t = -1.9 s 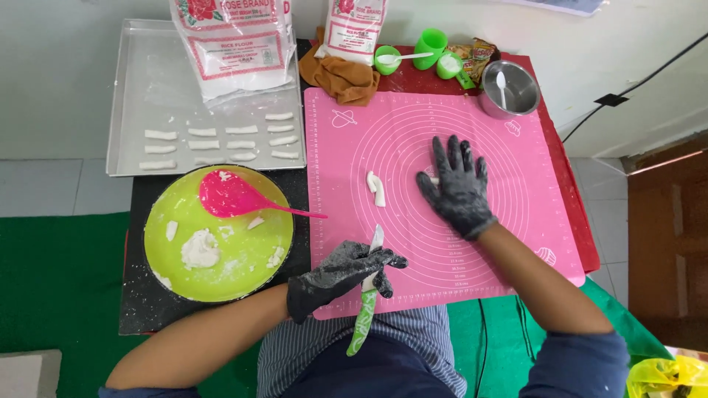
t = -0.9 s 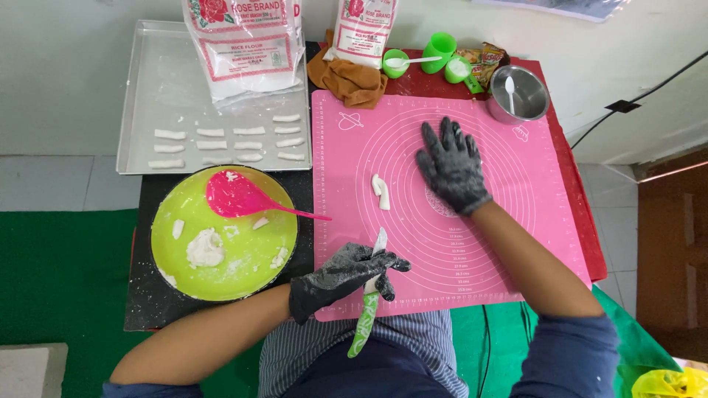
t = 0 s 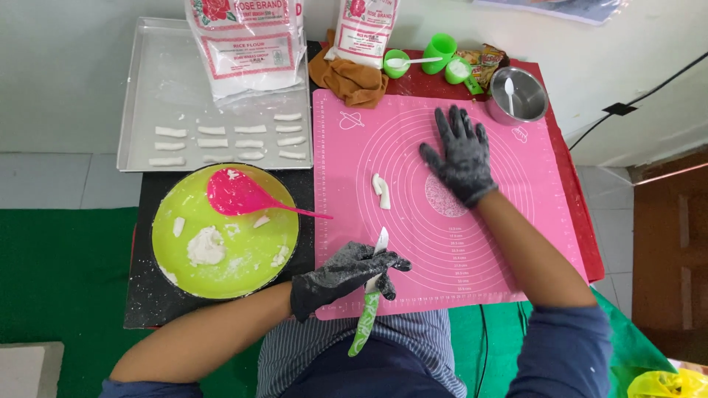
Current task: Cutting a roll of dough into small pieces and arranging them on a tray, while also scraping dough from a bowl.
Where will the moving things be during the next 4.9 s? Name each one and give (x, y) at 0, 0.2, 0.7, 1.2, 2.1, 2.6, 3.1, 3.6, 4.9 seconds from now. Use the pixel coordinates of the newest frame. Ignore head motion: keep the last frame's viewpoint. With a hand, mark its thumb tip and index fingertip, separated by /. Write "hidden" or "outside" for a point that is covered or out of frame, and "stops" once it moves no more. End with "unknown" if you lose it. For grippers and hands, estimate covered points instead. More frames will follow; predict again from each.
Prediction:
knife with green patterned handle: (372, 292) (373, 292) (372, 292) (373, 293) (375, 293) (373, 294) (373, 292) (373, 291) (464, 220)
white dough roll: hidden (454, 149) (455, 159) (461, 187) (451, 154) (448, 157) (456, 172) (465, 188) (468, 184)
left hand: (394, 259)/(408, 267) (395, 259)/(410, 265) (397, 256)/(402, 279) (394, 261)/(409, 268) (392, 258)/(411, 266) (394, 258)/(410, 267) (392, 254)/(409, 259) (387, 252)/(406, 252) (378, 240)/(386, 218)
right hand: (419, 149)/(434, 111) (428, 102)/(433, 71) (411, 133)/(421, 106) (441, 217)/(455, 174) (469, 73)/(475, 44) (422, 105)/(442, 79) (423, 164)/(439, 130) (474, 146)/(499, 115) (459, 220)/(460, 210)

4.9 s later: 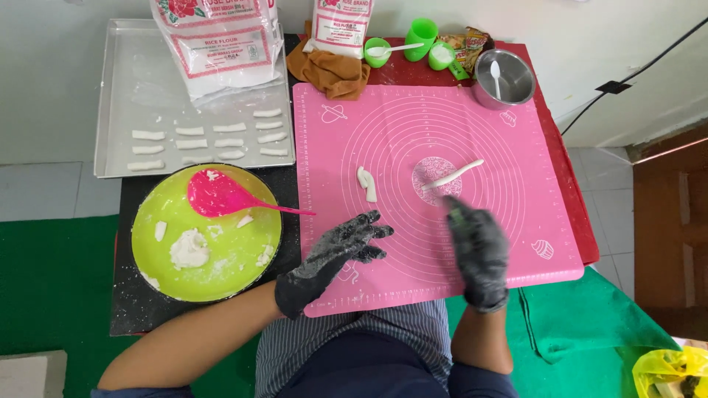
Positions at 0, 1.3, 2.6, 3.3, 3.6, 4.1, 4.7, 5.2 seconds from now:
knife with green patterned handle: (454, 211) (452, 221) (311, 225) (475, 191) (480, 214) (479, 214) (475, 214) (473, 217)
left hand: (366, 236)/(374, 213) (362, 234)/(382, 218) (363, 287)/(386, 281) (356, 285)/(388, 286) (357, 284)/(389, 286) (360, 281)/(392, 285) (361, 278)/(393, 283) (365, 273)/(397, 280)
right hand: (447, 212)/(449, 201) (452, 232)/(456, 216) (338, 220)/(304, 217) (480, 204)/(483, 179) (485, 225)/(487, 202) (481, 230)/(485, 203) (479, 235)/(482, 204) (476, 238)/(479, 204)

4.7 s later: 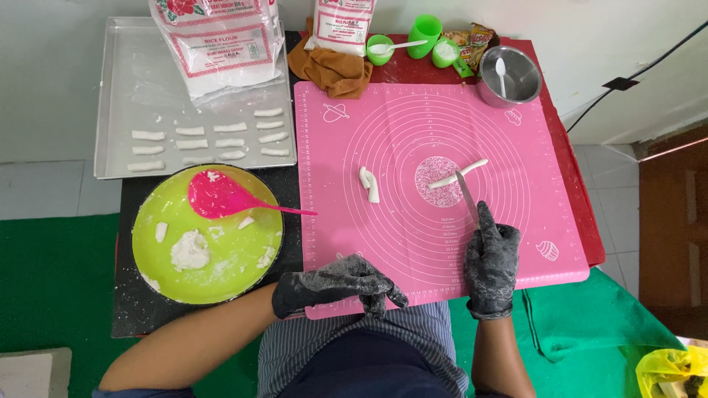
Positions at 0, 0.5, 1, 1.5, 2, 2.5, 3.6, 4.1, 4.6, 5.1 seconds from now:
knife with green patterned handle: (477, 216) (474, 219) (473, 218) (472, 219) (469, 217) (464, 217) (383, 242) (374, 255) stops
left hand: (360, 282)/(392, 287) (363, 277)/(396, 284) (365, 275)/(396, 283) (364, 272)/(396, 283) (367, 269)/(400, 282) (363, 270)/(397, 284) (360, 240)/(383, 227) (373, 253)/(393, 252) (370, 252)/(392, 258) (368, 248)/(395, 255)
right hand: (480, 237)/(483, 205) (477, 240)/(480, 206) (478, 240)/(479, 208) (474, 240)/(476, 206) (472, 239)/(470, 206) (470, 242)/(466, 205) (384, 261)/(397, 235) (432, 202)/(419, 179) (428, 203)/(425, 184) (432, 200)/(431, 193)

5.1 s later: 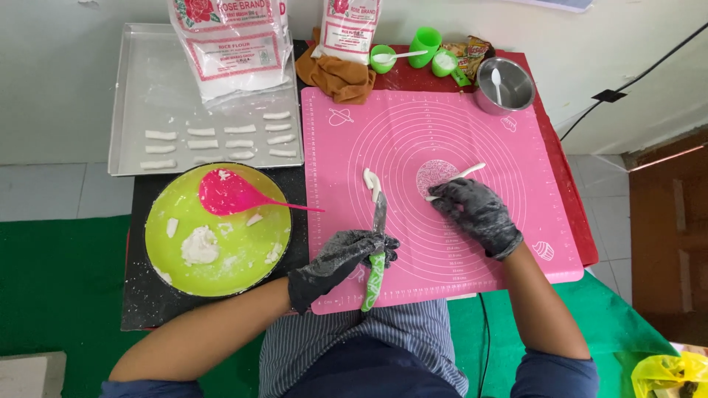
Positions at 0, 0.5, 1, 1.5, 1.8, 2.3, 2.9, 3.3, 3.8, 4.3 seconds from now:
knife with green patterned handle: (377, 252) (380, 260) (385, 259) (385, 255) (388, 251) (395, 250) (396, 250) (387, 251) (388, 249) (377, 227)
short white dough piece: (434, 198) (427, 160) (238, 113) (171, 118) stops
left hand: (374, 244)/(400, 252) (387, 248)/(395, 250) (387, 244)/(398, 247) (390, 237)/(398, 245) (385, 233)/(394, 239) (393, 229)/(397, 235) (396, 228)/(395, 241) (385, 237)/(402, 236) (388, 242)/(403, 233) (352, 235)/(365, 222)
right hand: (433, 202)/(432, 195) (436, 157)/(427, 147) (232, 75)/(239, 86) (162, 106)/(168, 106) (166, 108)/(165, 106) (167, 116)/(164, 114) (169, 115)/(166, 117) (146, 81)/(129, 69) (393, 177)/(380, 159) (389, 248)/(395, 214)

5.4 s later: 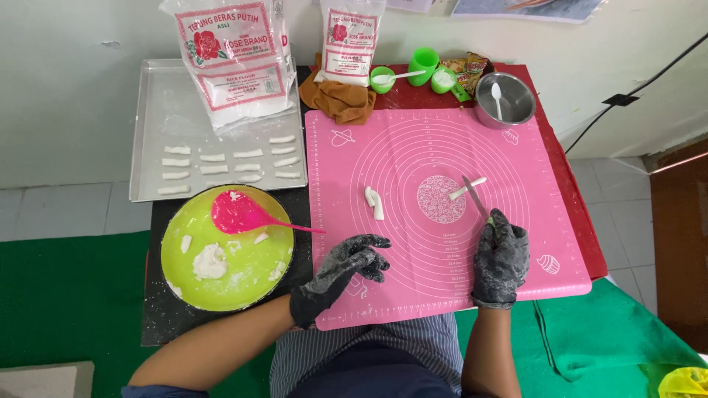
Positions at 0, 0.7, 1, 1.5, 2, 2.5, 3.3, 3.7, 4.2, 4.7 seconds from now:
knife with green patterned handle: (488, 217) (488, 216) (487, 216) (483, 216) (486, 215) (389, 250) (377, 259) stops
left hand: (374, 252)/(387, 242) (375, 254)/(387, 241) (375, 254)/(387, 242) (375, 254)/(387, 241) (374, 254)/(385, 240) (380, 257)/(388, 244) (373, 254)/(387, 256) (381, 248)/(391, 257) (370, 252)/(386, 254) (378, 253)/(394, 264)
right hand: (490, 227)/(496, 212) (491, 228)/(497, 212) (490, 227)/(494, 210) (488, 227)/(487, 213) (492, 229)/(491, 211) (395, 265)/(395, 251) (455, 203)/(439, 193) (450, 208)/(443, 200) (446, 211)/(441, 206) (456, 208)/(442, 196)

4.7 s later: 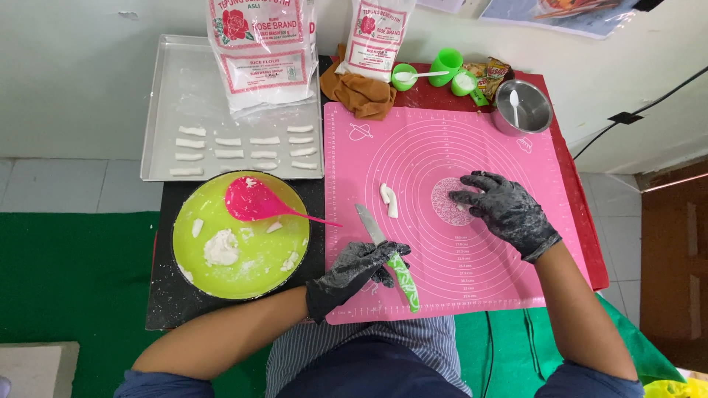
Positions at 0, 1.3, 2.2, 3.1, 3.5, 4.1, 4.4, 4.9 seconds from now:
knife with green patterned handle: (391, 255) (386, 254) (391, 249) (399, 243) (397, 242) (406, 241) (406, 241) (394, 242)
short white dough piece: (462, 207) (466, 209) (359, 130) (238, 128) (227, 134) (231, 144) (234, 140) (221, 138)
left hand: (391, 248)/(406, 261) (379, 250)/(389, 232) (393, 230)/(400, 242) (400, 231)/(408, 239) (401, 237)/(408, 240) (406, 229)/(414, 235) (406, 229)/(413, 235) (392, 228)/(401, 233)
right hand: (467, 209)/(454, 197) (466, 210)/(466, 207) (390, 145)/(362, 127) (242, 121)/(243, 125) (236, 129)/(237, 131) (228, 135)/(237, 135) (236, 137)/(245, 129) (297, 106)/(293, 97)

